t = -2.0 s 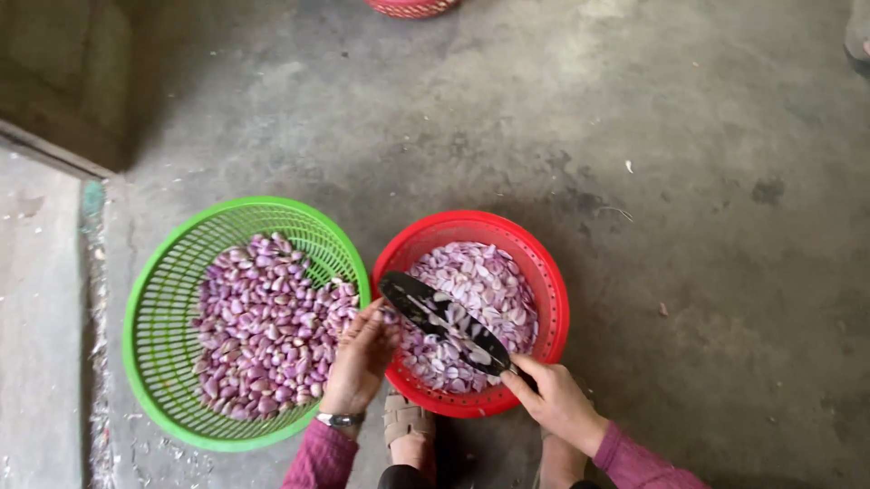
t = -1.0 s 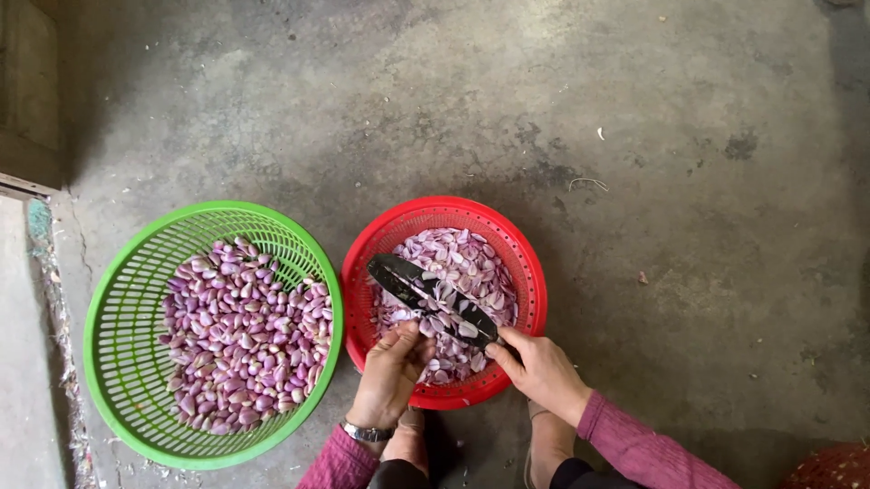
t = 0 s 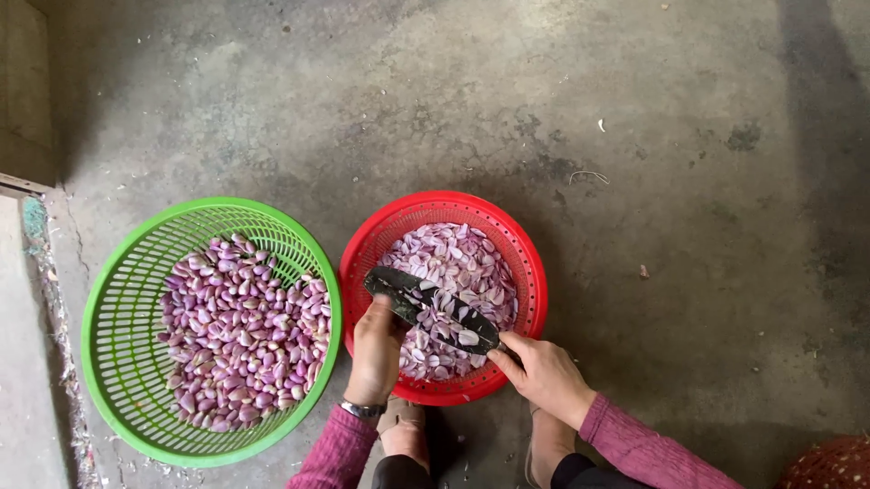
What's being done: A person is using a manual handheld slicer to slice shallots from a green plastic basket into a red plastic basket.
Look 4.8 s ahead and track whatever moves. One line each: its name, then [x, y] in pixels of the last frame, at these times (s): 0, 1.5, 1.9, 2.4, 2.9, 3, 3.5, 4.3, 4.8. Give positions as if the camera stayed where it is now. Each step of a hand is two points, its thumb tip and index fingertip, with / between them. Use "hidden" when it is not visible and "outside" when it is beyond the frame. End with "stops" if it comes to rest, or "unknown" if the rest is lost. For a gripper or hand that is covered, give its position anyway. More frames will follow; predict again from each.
handful of peeled shallots: hidden hidden hidden hidden hidden hidden [350, 316] [386, 327] [409, 334]
left hand: [381, 299]/[390, 285] [393, 302]/[391, 286] [392, 305]/[388, 284] [398, 305]/[379, 285] [265, 331]/[275, 309] [266, 329]/[277, 306] [346, 324]/[344, 310] [386, 321]/[390, 308] [393, 319]/[408, 316]
right hand: [490, 355]/[497, 348] [491, 358]/[501, 353] [491, 359]/[505, 358] [497, 365]/[501, 353] [497, 363]/[499, 357] [494, 362]/[503, 377] [480, 362]/[473, 361] [485, 362]/[489, 344] [490, 353]/[498, 353]

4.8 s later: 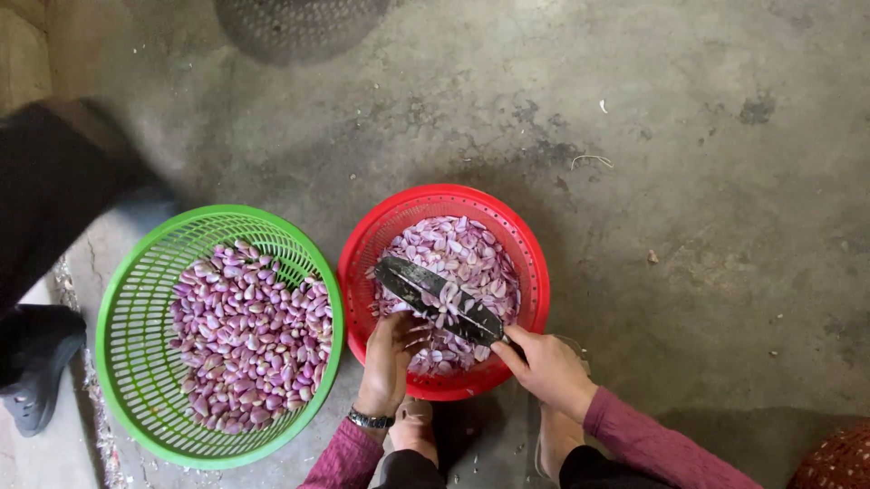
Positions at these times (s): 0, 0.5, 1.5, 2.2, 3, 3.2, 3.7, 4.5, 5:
black handheld slicer: [442, 302] [437, 306] [440, 317] [440, 323] [452, 308] [453, 306] [419, 318] [435, 298] [430, 320]
handful of peeled shallots: hidden hidden hidden hidden hidden [304, 291] [349, 304] [430, 328] hidden
left hand: [398, 316]/[413, 312] [406, 310]/[392, 306] [395, 304]/[395, 290] [394, 305]/[395, 292] [317, 297]/[326, 282] [311, 293]/[309, 290] [385, 324]/[385, 311] [413, 326]/[419, 322] [399, 315]/[400, 309]
right hand: [497, 345]/[506, 345] [492, 348]/[503, 341] [496, 354]/[507, 341] [496, 358]/[502, 339] [501, 352]/[506, 345] [501, 353]/[505, 345] [483, 356]/[488, 336] [490, 345]/[496, 343] [492, 356]/[494, 335]

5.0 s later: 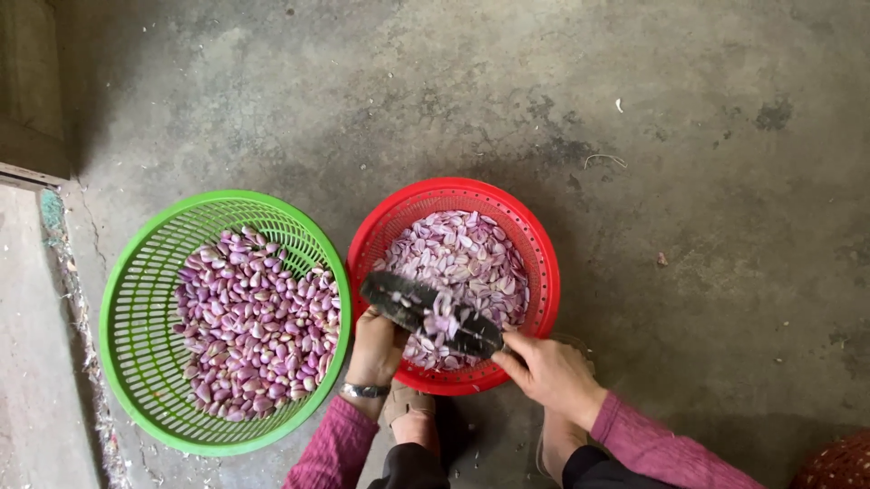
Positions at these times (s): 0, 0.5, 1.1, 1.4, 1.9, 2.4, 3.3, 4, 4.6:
left hand: [404, 309]/[405, 303] [407, 302]/[413, 305] [399, 298]/[399, 278] [402, 301]/[403, 295] [407, 303]/[399, 284] [296, 302]/[303, 285] [406, 320]/[411, 313] [360, 290]/[380, 288] [400, 302]/[403, 292]
right hand: [497, 354]/[499, 332] [498, 348]/[508, 338] [498, 350]/[511, 342] [499, 353]/[506, 336] [503, 354]/[509, 337] [497, 355]/[503, 368] [495, 347]/[501, 332] stops

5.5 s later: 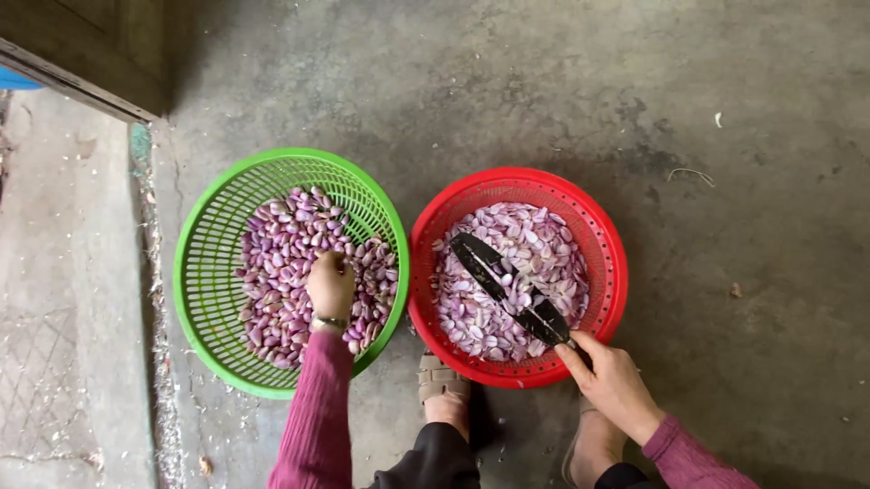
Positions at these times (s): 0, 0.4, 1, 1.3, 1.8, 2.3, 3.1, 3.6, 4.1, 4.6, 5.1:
black handheld slicer: [514, 291] [474, 299] [492, 286] [491, 296] [495, 296] [522, 284] [506, 291] [483, 292] [486, 302] [494, 292] [499, 297]
handful of peeled shallots: [340, 264] [386, 278] [471, 305] hidden hidden hidden hidden hidden hidden hidden hidden
left hand: [342, 269]/[341, 256] [436, 294]/[434, 282] [466, 308]/[465, 301] [455, 298]/[457, 288] [458, 290]/[458, 282] [468, 300]/[471, 278] [360, 252]/[359, 243] [444, 290]/[448, 277] [452, 301]/[459, 291] [434, 274]/[453, 273] [462, 286]/[458, 286]
right hand: [559, 352]/[564, 339] [531, 352]/[536, 340] [543, 343]/[550, 333] [544, 351]/[554, 347] [546, 351]/[557, 340] [562, 347]/[566, 339] [553, 349]/[558, 337] [543, 349]/[550, 328] [546, 351]/[547, 328] [548, 348]/[560, 344] [554, 353]/[559, 337]

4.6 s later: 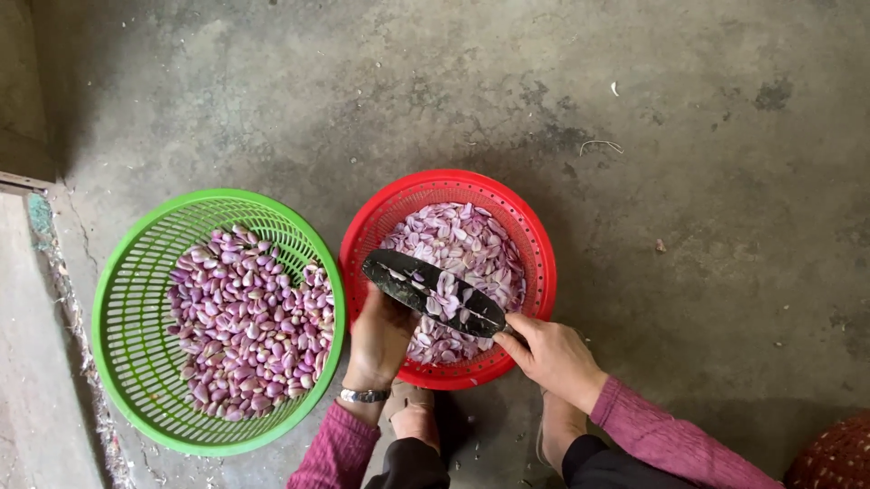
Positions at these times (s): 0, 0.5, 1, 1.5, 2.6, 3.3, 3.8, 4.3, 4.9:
black handheld slicer: [438, 293] [447, 296] [468, 293] [478, 274] [463, 284] [410, 313] [425, 294] [426, 313] [432, 300]
handful of peeled shallots: hidden hidden hidden hidden [202, 333] [313, 326] [415, 320] hidden hidden
left hand: [374, 288]/[395, 283] [410, 292]/[406, 293] [414, 290]/[403, 286] [362, 297]/[364, 296] [218, 336]/[210, 330] [372, 316]/[374, 307] [399, 318]/[403, 313] [393, 315]/[394, 305] [395, 303]/[392, 293]
right hand: [497, 338]/[510, 331] [508, 340]/[511, 323] [522, 333]/[530, 309] [529, 322]/[533, 308] [514, 332]/[524, 317] [476, 346]/[483, 339] [483, 336]/[494, 336] [490, 346]/[497, 340] [488, 337]/[495, 328]

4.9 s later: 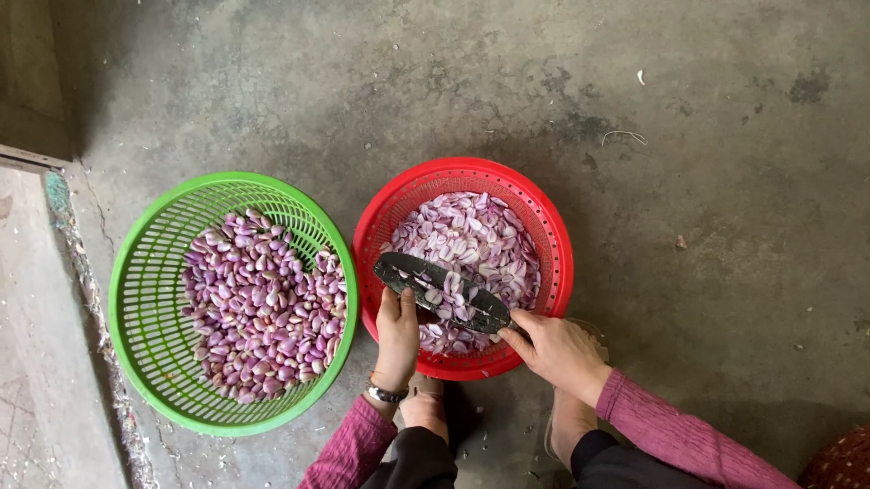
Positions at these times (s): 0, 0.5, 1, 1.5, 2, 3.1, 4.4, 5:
black handheld slicer: [446, 293] [446, 296] [446, 295] [444, 298] [465, 273] [436, 295] [448, 296] [456, 296]

